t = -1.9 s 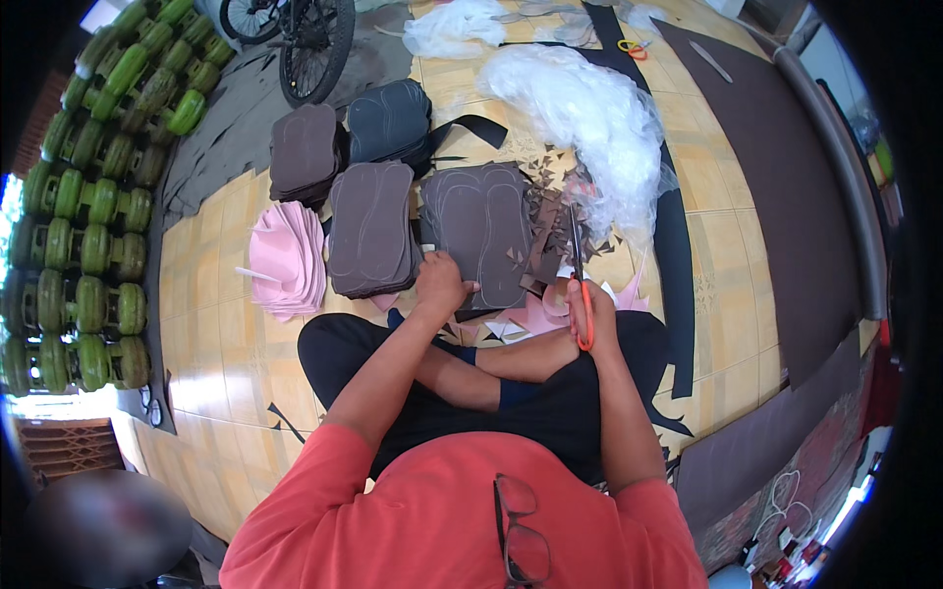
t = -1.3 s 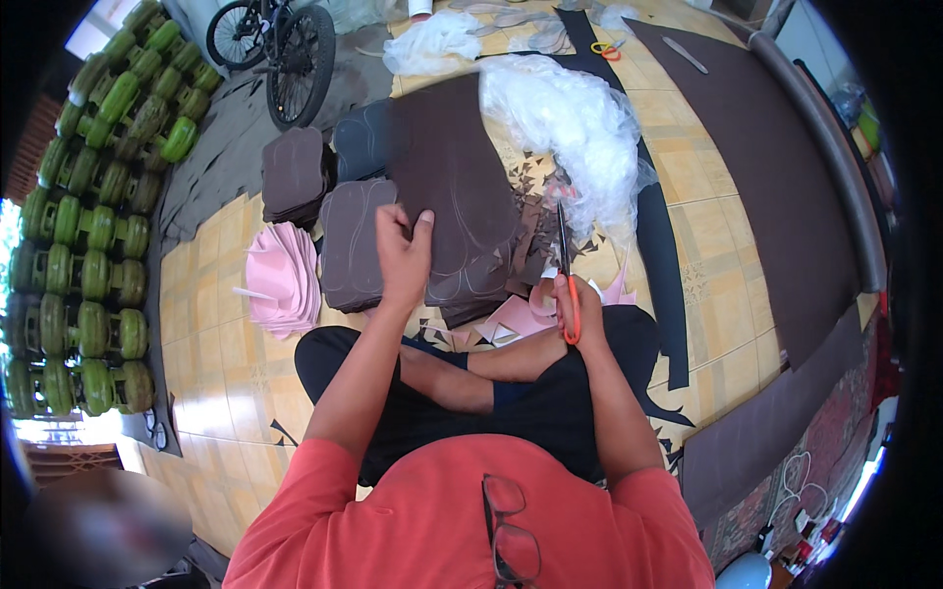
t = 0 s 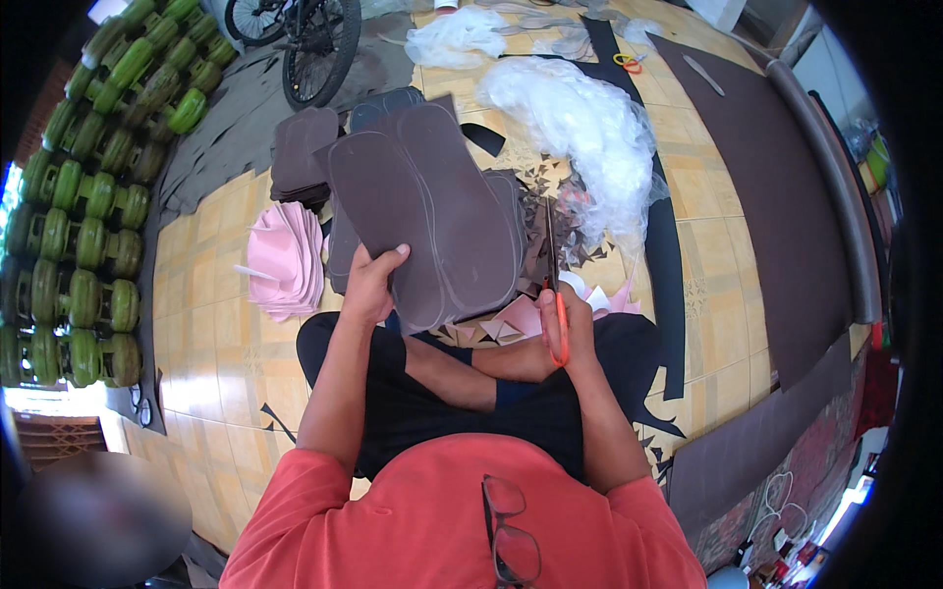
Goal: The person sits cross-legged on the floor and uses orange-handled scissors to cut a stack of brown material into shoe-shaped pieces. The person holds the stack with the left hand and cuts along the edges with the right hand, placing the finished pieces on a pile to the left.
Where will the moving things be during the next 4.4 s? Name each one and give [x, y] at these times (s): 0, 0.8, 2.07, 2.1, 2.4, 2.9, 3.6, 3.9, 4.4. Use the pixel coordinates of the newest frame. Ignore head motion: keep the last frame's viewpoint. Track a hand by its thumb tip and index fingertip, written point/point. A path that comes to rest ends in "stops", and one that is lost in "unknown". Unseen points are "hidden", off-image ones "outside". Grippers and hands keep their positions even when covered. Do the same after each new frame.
orange-handled scissors: [556, 286] [558, 274] [549, 289] [550, 289] [543, 284] [538, 295] [540, 290] [553, 275] [558, 273]
brown sheet with sole outlines: [424, 215] [467, 284] [415, 218] [414, 217] [413, 210] [402, 200] [433, 236] [447, 261] [460, 287]
left hand: [405, 249]/[404, 226] [428, 302]/[435, 277] [438, 273]/[430, 247] [430, 271]/[424, 245] [425, 267]/[421, 241] [409, 253]/[408, 228] [414, 280]/[414, 245] [418, 296]/[420, 259] [416, 315]/[425, 278]
right hand: [541, 292]/[549, 308] [537, 279]/[557, 287] [522, 303]/[527, 304] [525, 300]/[532, 301] [524, 290]/[541, 292] [528, 305]/[535, 320] [523, 297]/[536, 308] [535, 284]/[546, 296] [541, 279]/[552, 289]

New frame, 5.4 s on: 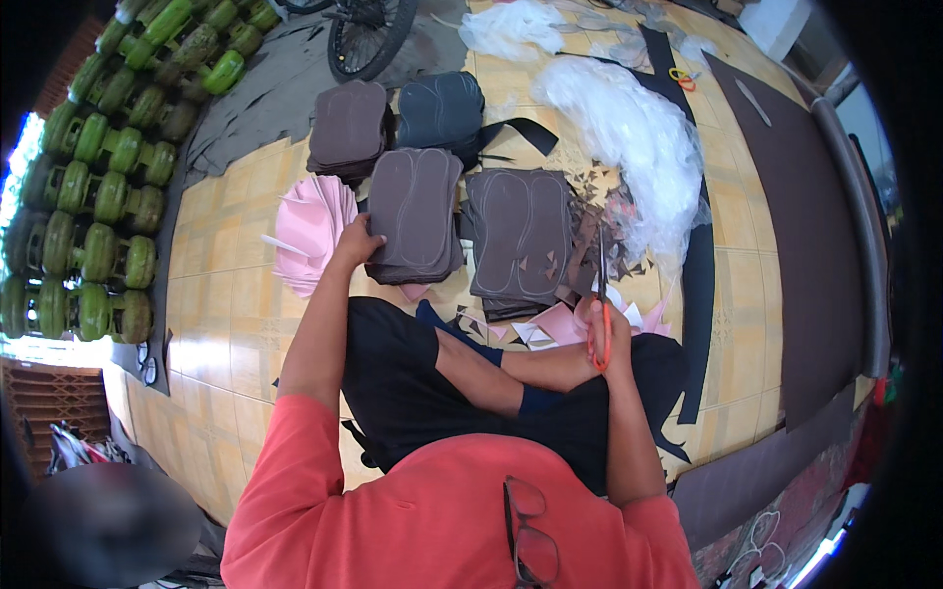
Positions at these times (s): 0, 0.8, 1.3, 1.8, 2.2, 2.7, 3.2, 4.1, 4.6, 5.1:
orange-handled scissors: [603, 294] [595, 294] [602, 289] [610, 289] [596, 294] [593, 297] [604, 289] [616, 293] [643, 290] [606, 298]
brown sheet with sole outlines: [411, 206] [451, 214] stops
brown sheet with sole outlines: [520, 233] [521, 232] [532, 228] [537, 169] [489, 201] [481, 200] [509, 265] [506, 286] [496, 290] [481, 200]
left hand: [383, 240]/[366, 218] [500, 276]/[479, 241] [515, 228]/[508, 225] [524, 220]/[518, 193] [504, 262]/[497, 238] [486, 253]/[478, 221] [473, 290]/[479, 263] [460, 300]/[472, 274] [440, 246]/[482, 264] [489, 262]/[486, 235]
right hand: [595, 301]/[589, 321] [587, 296]/[582, 310] [593, 291]/[583, 311] [599, 291]/[593, 315] [585, 295]/[589, 301] [586, 300]/[579, 310] [591, 292]/[593, 300] [605, 298]/[596, 315] [613, 296]/[607, 290] [594, 305]/[581, 308]

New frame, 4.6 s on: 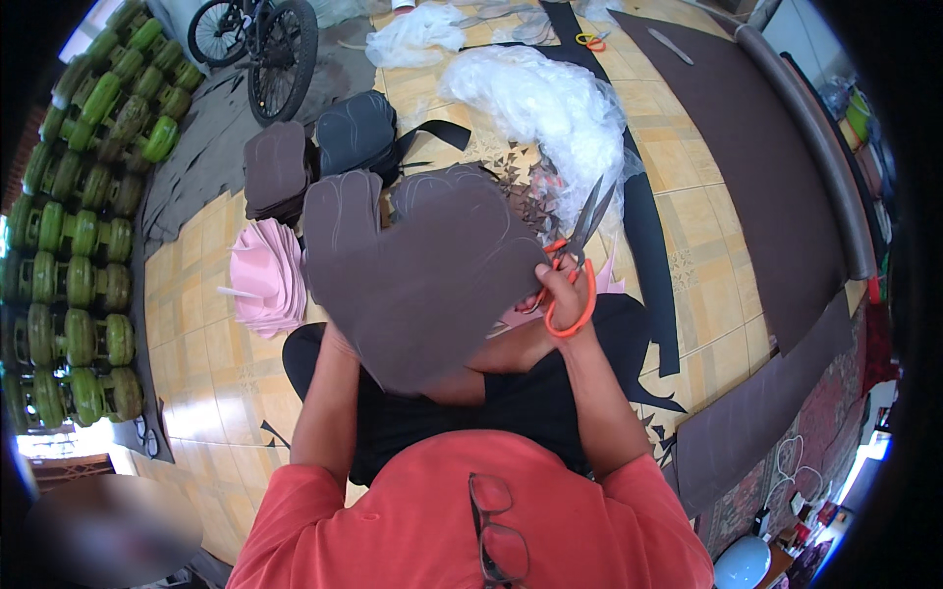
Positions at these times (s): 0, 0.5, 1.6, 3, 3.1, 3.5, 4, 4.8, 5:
orange-handled scissors: [573, 253] [537, 270] [533, 265] [545, 269] [547, 267] [539, 267] [541, 264] [547, 263] [535, 275]
brown sheet with sole outlines: [424, 287] [389, 208] [411, 246] [344, 230] stops
brown sheet with sole outlines: hidden hidden hidden [448, 231] [448, 231] [448, 231] [453, 228] [441, 193] [393, 200]
left hand: [364, 259]/[410, 267] [412, 263]/[405, 238] [389, 291]/[392, 260] [319, 268]/[307, 261] [324, 275]/[313, 267] [311, 280]/[299, 273] [446, 281]/[415, 251] [443, 251]/[429, 220] [424, 255]/[406, 225]
right hand: [542, 266]/[537, 262] [524, 279]/[517, 286] [517, 272]/[526, 284] [534, 278]/[540, 291] [536, 274]/[541, 290] [529, 273]/[540, 290] [529, 271]/[542, 288] [534, 267]/[540, 288] [522, 280]/[522, 291]

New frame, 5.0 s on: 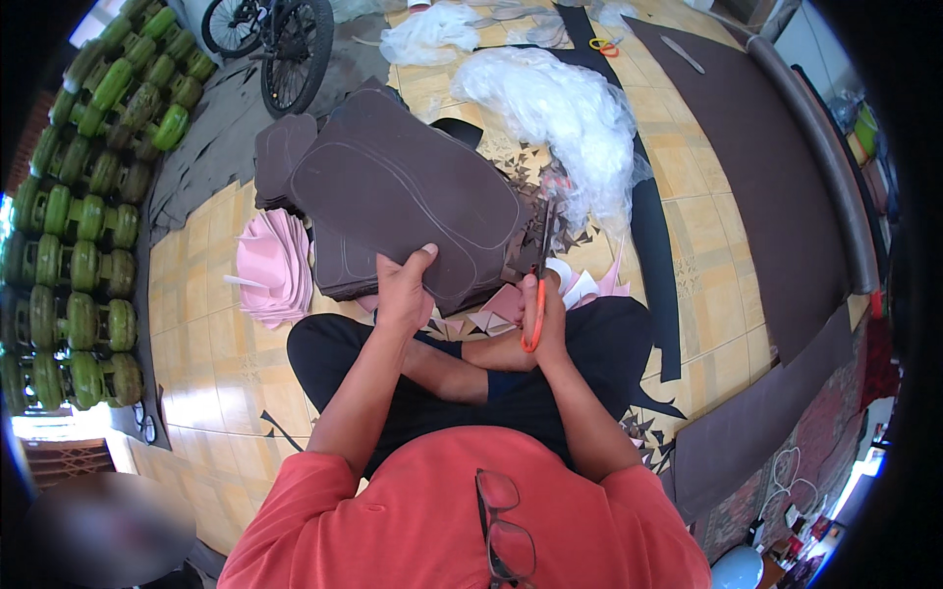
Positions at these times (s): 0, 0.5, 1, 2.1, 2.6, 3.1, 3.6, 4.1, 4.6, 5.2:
orange-handled scissors: [541, 274] [512, 264] [518, 280] [543, 260] [560, 258] [518, 274] [517, 279] [531, 262] [536, 257] [565, 255]
brown sheet with sole outlines: [404, 194] [383, 205] [380, 188] [437, 277] [415, 263] [374, 214] [377, 211] [432, 279] [440, 290] [398, 265]
left hand: [432, 250]/[415, 219] [422, 264]/[401, 230] [396, 249]/[387, 219] [392, 318]/[404, 280] [409, 313]/[417, 288] [401, 269]/[388, 243] [392, 261]/[384, 238] [402, 303]/[397, 276] [408, 312]/[408, 280] [364, 281]/[367, 254]
right hand: [528, 278]/[527, 290] [493, 267]/[503, 271] [504, 293]/[513, 305] [526, 266]/[536, 278] [522, 272]/[521, 269] [498, 282]/[509, 288] [500, 287]/[512, 294] [512, 269]/[525, 279] [516, 263]/[531, 269] [553, 261]/[558, 288]

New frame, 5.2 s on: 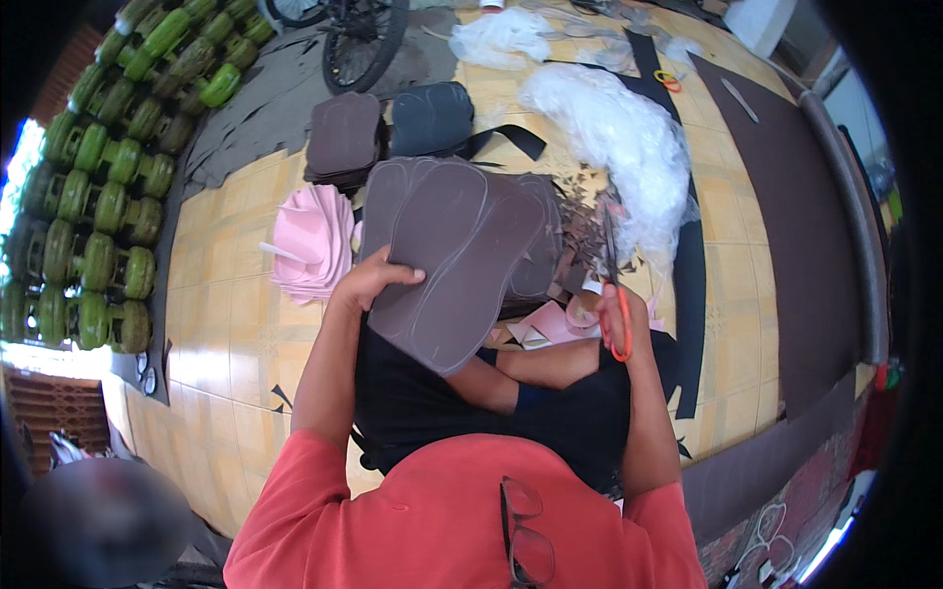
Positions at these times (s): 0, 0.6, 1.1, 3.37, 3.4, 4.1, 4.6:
orange-handled scissors: [616, 283] [607, 290] [602, 287] [584, 284] [584, 283] [602, 284] [601, 276]
brown sheet with sole outlines: [454, 265] [411, 220] [407, 215] hidden hidden [417, 219] [417, 219]
brown sheet with sole outlines: hidden [512, 236] [512, 236] [466, 201] [465, 201] [480, 205] [512, 278]
left hand: [417, 275]/[421, 248] [402, 293]/[379, 228] [398, 283]/[369, 232] [491, 253]/[486, 229] [491, 257]/[484, 232] [471, 243]/[469, 220] [481, 305]/[481, 268]
right hand: [605, 287]/[603, 313] [598, 293]/[599, 315] [591, 295]/[597, 313] [568, 284]/[573, 288] [566, 283]/[573, 288] [590, 288]/[585, 301] [584, 275]/[596, 280]

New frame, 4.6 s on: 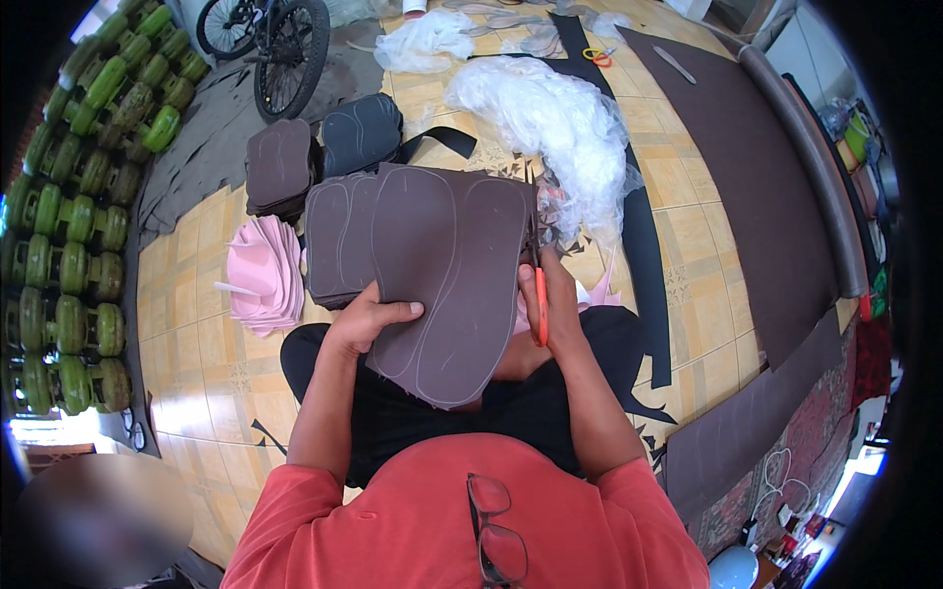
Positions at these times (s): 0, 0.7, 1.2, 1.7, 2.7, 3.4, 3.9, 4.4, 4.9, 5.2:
orange-handled scissors: [536, 262] [565, 256] [536, 281] [520, 283] [523, 270] [557, 274] [544, 273] [538, 271] [518, 280] [511, 268]
brown sheet with sole outlines: [446, 280] [440, 321] [399, 257] [387, 231] [436, 300] [359, 246] [342, 233] [342, 233] hidden hidden
brown sheet with sole outlines: hidden [435, 220] [435, 220] [435, 220] [435, 220] [435, 220] [443, 227] [459, 214] [380, 212] [383, 222]
left hand: [420, 311]/[418, 274] [395, 315]/[407, 313] [447, 291]/[442, 272] [407, 276]/[393, 249] [408, 324]/[410, 295] [337, 256]/[339, 247] [427, 263]/[413, 241] [430, 238]/[417, 225] [419, 269]/[411, 245] [426, 277]/[417, 250]
right hand: [518, 264]/[533, 267] [535, 278]/[532, 273] [497, 300]/[502, 295] [502, 289]/[514, 293] [505, 274]/[518, 275] [550, 279]/[546, 303] [533, 277]/[533, 298] [527, 276]/[530, 300] [502, 287]/[510, 295] [493, 273]/[504, 274]

